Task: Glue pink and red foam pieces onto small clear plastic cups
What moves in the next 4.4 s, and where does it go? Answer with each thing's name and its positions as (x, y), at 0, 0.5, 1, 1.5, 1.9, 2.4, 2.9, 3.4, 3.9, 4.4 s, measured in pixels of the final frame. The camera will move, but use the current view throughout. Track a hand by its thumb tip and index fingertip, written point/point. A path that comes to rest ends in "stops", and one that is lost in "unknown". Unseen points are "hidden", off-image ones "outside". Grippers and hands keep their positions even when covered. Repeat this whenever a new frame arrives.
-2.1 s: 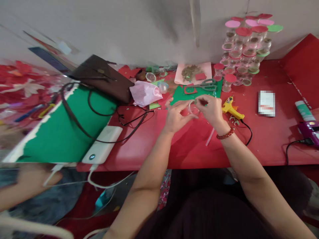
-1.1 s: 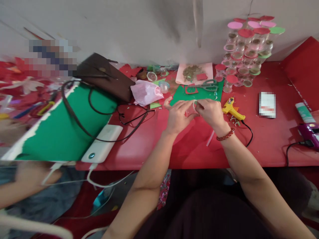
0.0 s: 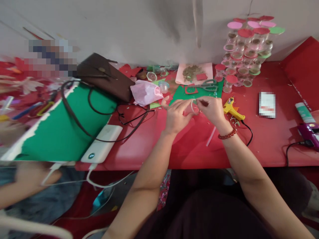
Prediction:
small clear plastic cup: (193, 107) (191, 104) (187, 101) (185, 100) (187, 103) (187, 103) (183, 101) (184, 104) stops
left hand: (199, 111)/(194, 101) (198, 109)/(190, 98) (195, 105)/(184, 96) (192, 104)/(183, 91) (187, 105)/(188, 94) (190, 103)/(187, 94) (190, 106)/(184, 93) (190, 109)/(187, 100) (188, 107)/(186, 99) (189, 106)/(186, 96)
right hand: (198, 102)/(195, 106) (203, 93)/(200, 98) (202, 99)/(200, 104) (191, 102)/(191, 104) (194, 105)/(192, 107) (195, 108)/(193, 110) (190, 106)/(186, 104) (191, 110)/(185, 112) (191, 106)/(185, 108) (197, 98)/(192, 100)

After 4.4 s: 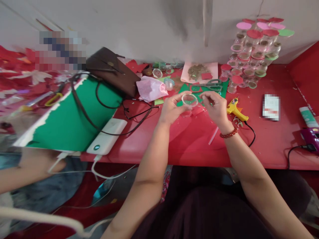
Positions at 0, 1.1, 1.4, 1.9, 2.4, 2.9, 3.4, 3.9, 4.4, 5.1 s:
left hand: (194, 105)/(191, 95) (197, 103)/(194, 93) (199, 106)/(193, 94) (195, 103)/(192, 92) (194, 107)/(195, 103) (195, 106)/(193, 107) (195, 104)/(191, 105) (191, 106)/(193, 110) stops
right hand: (203, 96)/(197, 98) (198, 101)/(197, 106) (202, 103)/(199, 106) (198, 102)/(193, 103) (197, 108)/(192, 111) (197, 105)/(192, 107) (200, 99)/(198, 98) (196, 108)/(193, 112) (197, 108)/(194, 113) (197, 107)/(192, 110)

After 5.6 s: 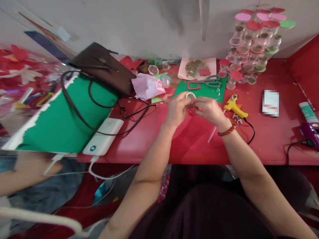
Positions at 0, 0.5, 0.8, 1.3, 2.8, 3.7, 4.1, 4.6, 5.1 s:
small clear plastic cup: (189, 100) (189, 99) (187, 96) (185, 95) (184, 98) (186, 98) (188, 95) (184, 93) (196, 97)
red foam piece: (195, 109) (195, 109) (195, 109) (195, 109) (187, 92) (185, 91) hidden hidden hidden
left hand: (188, 103)/(191, 108) (192, 102)/(192, 95) (194, 99)/(186, 85) (190, 99)/(184, 88) (193, 100)/(188, 92) (194, 99)/(191, 93) (194, 103)/(189, 90) (189, 95)/(185, 88) (192, 95)/(192, 96)
right hand: (195, 108)/(192, 111) (203, 92)/(202, 99) (198, 93)/(199, 96) (203, 96)/(201, 101) (194, 108)/(186, 96) (197, 97)/(192, 95) (204, 96)/(203, 97) (198, 98)/(195, 94) (196, 102)/(192, 91)

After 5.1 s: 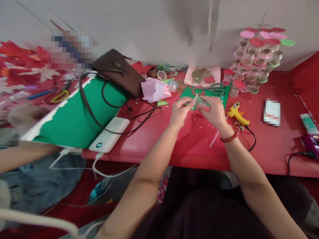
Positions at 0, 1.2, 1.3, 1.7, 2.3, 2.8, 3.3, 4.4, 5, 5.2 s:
small clear plastic cup: (200, 103) (199, 107) (200, 108) (200, 107) (199, 108) (199, 109) (199, 109) (200, 102) (194, 102) (195, 103)
left hand: (197, 101)/(196, 102) (198, 106)/(197, 112) (197, 106)/(196, 112) (196, 105)/(196, 111) (197, 106)/(196, 114) (195, 106)/(195, 112) (193, 106)/(195, 109) (192, 98)/(193, 96) (196, 104)/(195, 91) (199, 109)/(196, 94)
right hand: (200, 107)/(197, 97) (200, 110)/(196, 103) (200, 111)/(196, 104) (200, 111)/(196, 103) (198, 112)/(195, 103) (195, 112)/(193, 104) (196, 112)/(193, 106) (198, 107)/(198, 95) (199, 106)/(195, 105) (198, 106)/(195, 107)

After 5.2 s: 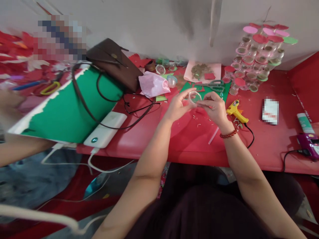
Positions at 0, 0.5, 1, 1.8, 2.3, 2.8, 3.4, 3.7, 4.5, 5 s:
small clear plastic cup: (194, 99) (193, 103) (192, 103) (192, 98) (196, 104) (196, 102) (194, 98) (196, 100) (200, 104) (201, 106)
left hand: (198, 106)/(196, 90) (198, 108)/(197, 101) (198, 107)/(195, 101) (197, 103)/(192, 95) (198, 105)/(200, 100) (199, 107)/(199, 99) (200, 104)/(192, 87) (200, 106)/(196, 92) (203, 108)/(200, 99) (202, 107)/(202, 100)
right hand: (198, 103)/(195, 104) (201, 108)/(194, 111) (199, 108)/(194, 109) (198, 99)/(199, 102) (201, 104)/(200, 110) (203, 104)/(203, 108) (210, 101)/(208, 103) (210, 98)/(206, 95) (204, 99)/(201, 100) (206, 98)/(204, 102)

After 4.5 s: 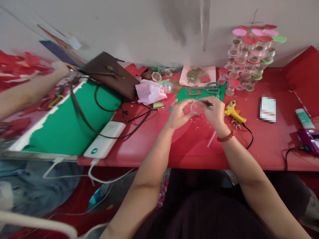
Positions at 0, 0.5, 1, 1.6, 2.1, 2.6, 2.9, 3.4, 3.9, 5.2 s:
small clear plastic cup: (196, 108) (197, 109) (196, 111) (199, 115) (196, 111) (197, 112) (197, 112) (198, 111) (198, 111) (196, 108)
left hand: (199, 111)/(196, 102) (198, 110)/(198, 103) (194, 107)/(198, 106) (200, 111)/(202, 114) (200, 113)/(197, 112) (202, 116)/(197, 110) (202, 116)/(197, 110) (201, 114)/(198, 109) (201, 114)/(198, 108) (198, 110)/(196, 103)
right hand: (200, 102)/(197, 103) (202, 101)/(200, 105) (201, 103)/(200, 108) (205, 95)/(208, 105) (199, 105)/(194, 107) (201, 106)/(195, 107) (200, 108)/(196, 109) (202, 106)/(198, 107) (201, 106)/(200, 106) (197, 98)/(197, 102)

